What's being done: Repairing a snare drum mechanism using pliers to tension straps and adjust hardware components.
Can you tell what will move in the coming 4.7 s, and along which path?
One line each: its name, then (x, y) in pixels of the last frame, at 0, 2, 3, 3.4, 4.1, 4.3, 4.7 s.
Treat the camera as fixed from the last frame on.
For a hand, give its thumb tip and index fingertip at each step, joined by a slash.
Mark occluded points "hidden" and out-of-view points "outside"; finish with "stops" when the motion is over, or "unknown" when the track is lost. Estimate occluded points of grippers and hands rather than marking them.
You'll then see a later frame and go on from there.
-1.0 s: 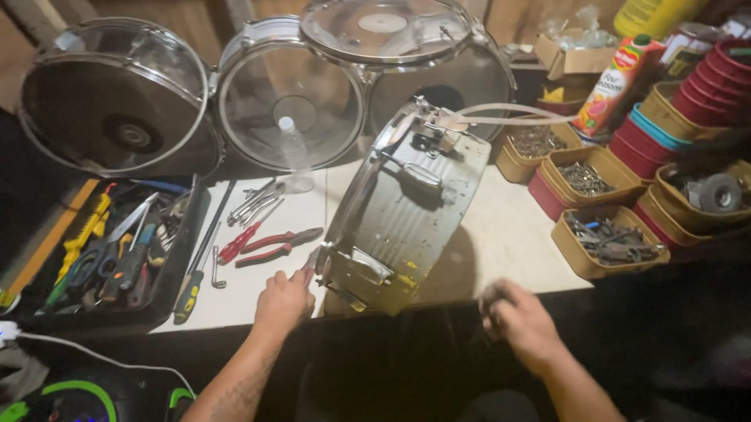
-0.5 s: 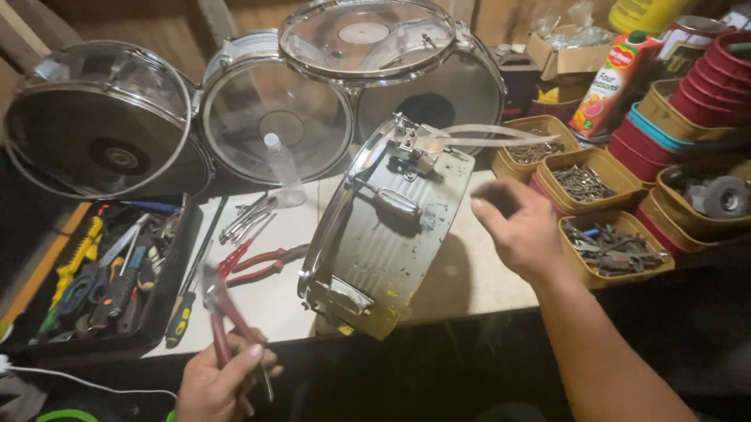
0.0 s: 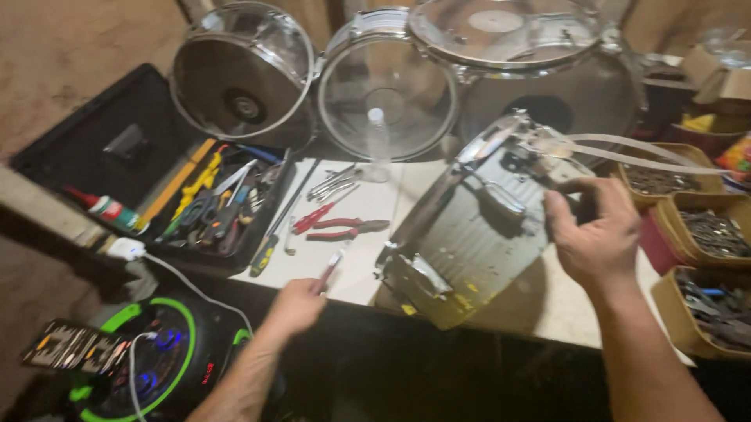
metal snare drum with straps: (481, 223) (503, 232) (487, 212) (487, 212) (492, 210) stops
red-handled slip-joint pliers: (327, 273) (344, 266) stops
yellow-and-black long-nose pliers: hidden hidden (444, 293) (503, 307) (508, 250) (527, 245) (544, 235)
left hand: (320, 299)/(325, 303) (213, 218)/(206, 218) (364, 308)/(375, 301) (527, 399)/(527, 392) (510, 312)/(519, 299) (537, 298)/(535, 294) (573, 281)/(561, 284)
right hand: (553, 195)/(563, 192) (579, 192)/(584, 178) (476, 267)/(450, 249) (510, 289)/(491, 325) (532, 237)/(525, 261) (522, 232)/(522, 255) (521, 236)/(523, 259)

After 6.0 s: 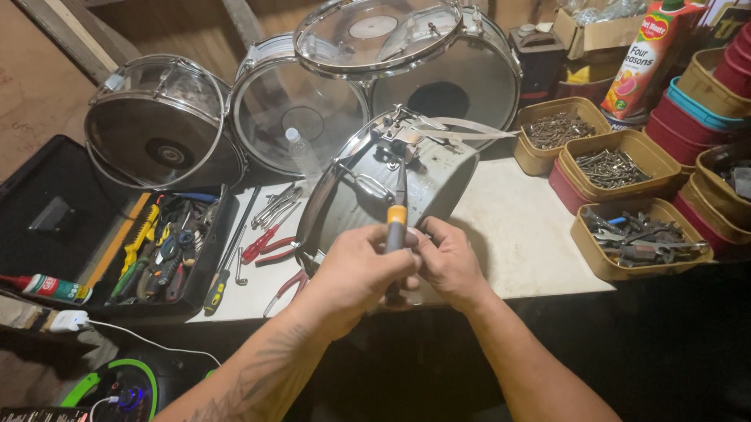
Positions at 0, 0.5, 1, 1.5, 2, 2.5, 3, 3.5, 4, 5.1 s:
metal snare drum with straps: (385, 199) (387, 197) (390, 195) (391, 198) (394, 199) (394, 200) (393, 207) (395, 215) (396, 215) (381, 222)
yellow-and-black long-nose pliers: (398, 215) (394, 218) (394, 217) (397, 218) (399, 222) (400, 224) (382, 242) (329, 226) (347, 221) (321, 210)
left hand: (424, 255)/(418, 244) (425, 257)/(419, 260) (406, 250)/(412, 248) (410, 246)/(414, 244) (409, 257)/(415, 260) (413, 260)/(416, 257) (383, 282)/(368, 267) (310, 274)/(309, 275) (336, 274)/(353, 265) (286, 263)/(301, 228)
right hand: (413, 228)/(409, 238) (407, 228)/(405, 243) (406, 229)/(408, 245) (413, 233)/(412, 249) (410, 235)/(411, 248) (414, 236)/(413, 250) (411, 241)/(412, 256) (404, 245)/(406, 261) (401, 248)/(403, 259) (435, 185)/(454, 170)

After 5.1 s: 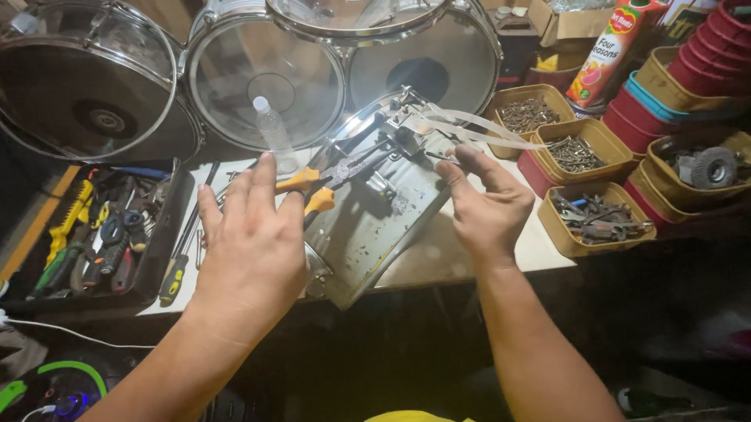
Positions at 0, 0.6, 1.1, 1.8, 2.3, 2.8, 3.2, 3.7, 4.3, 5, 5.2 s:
metal snare drum with straps: (381, 202) (365, 201) (362, 200) (361, 200) (367, 201) (380, 203) stops
yellow-and-black long-nose pliers: (315, 188) (293, 190) (289, 196) (291, 198) (334, 178) (338, 170) (335, 171) (352, 178) (346, 176) stops
left hand: (276, 246)/(291, 206) (273, 247)/(282, 202) (269, 249)/(283, 202) (268, 252)/(283, 208) (292, 227)/(311, 197) (296, 237)/(317, 198) (303, 239)/(321, 181) (318, 214)/(322, 196) (311, 213)/(313, 204) (308, 214)/(311, 200) (303, 217)/(311, 199)
right hand: (441, 163)/(459, 148) (424, 162)/(437, 148) (426, 156)/(440, 147) (426, 154)/(441, 147) (424, 158)/(437, 152) stops

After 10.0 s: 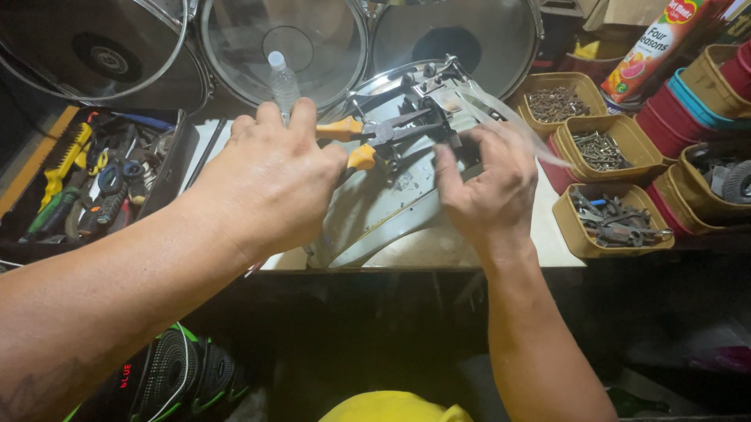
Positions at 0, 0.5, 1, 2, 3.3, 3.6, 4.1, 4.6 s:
metal snare drum with straps: (397, 176) (398, 175) (396, 176) (387, 174) (365, 164) (365, 168) (386, 175) (402, 176)
red-handled slip-joint pliers: hidden hidden hidden hidden (275, 229) (199, 241) (348, 165) (372, 137)
yellow-and-black long-nose pliers: (358, 141) (358, 141) (359, 141) (325, 139) (218, 238) stops
left hand: (303, 184)/(319, 165) (302, 186)/(318, 165) (307, 184)/(319, 166) (288, 218)/(287, 163) (269, 258)/(258, 249) (226, 261)/(227, 261) (273, 198)/(297, 185) (295, 200)/(314, 166)

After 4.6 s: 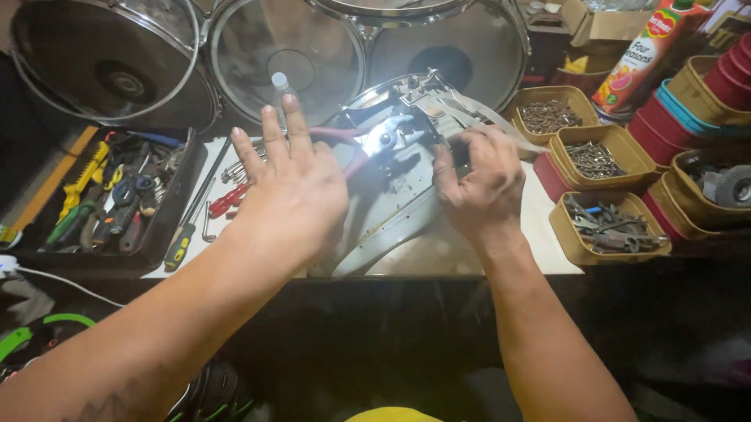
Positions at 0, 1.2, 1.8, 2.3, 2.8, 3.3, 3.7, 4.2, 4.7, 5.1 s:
red-handled slip-joint pliers: (364, 145) (379, 145) (381, 142) (381, 143) (379, 143) (377, 143) stops
left hand: (292, 204)/(310, 173) (335, 190)/(325, 164) (336, 184)/(321, 151) (345, 168)/(337, 158) (353, 165)/(325, 131) (323, 192)/(324, 137) (331, 175)/(323, 138) (322, 189)/(323, 141) (334, 155)/(321, 136) (336, 151)/(320, 138)

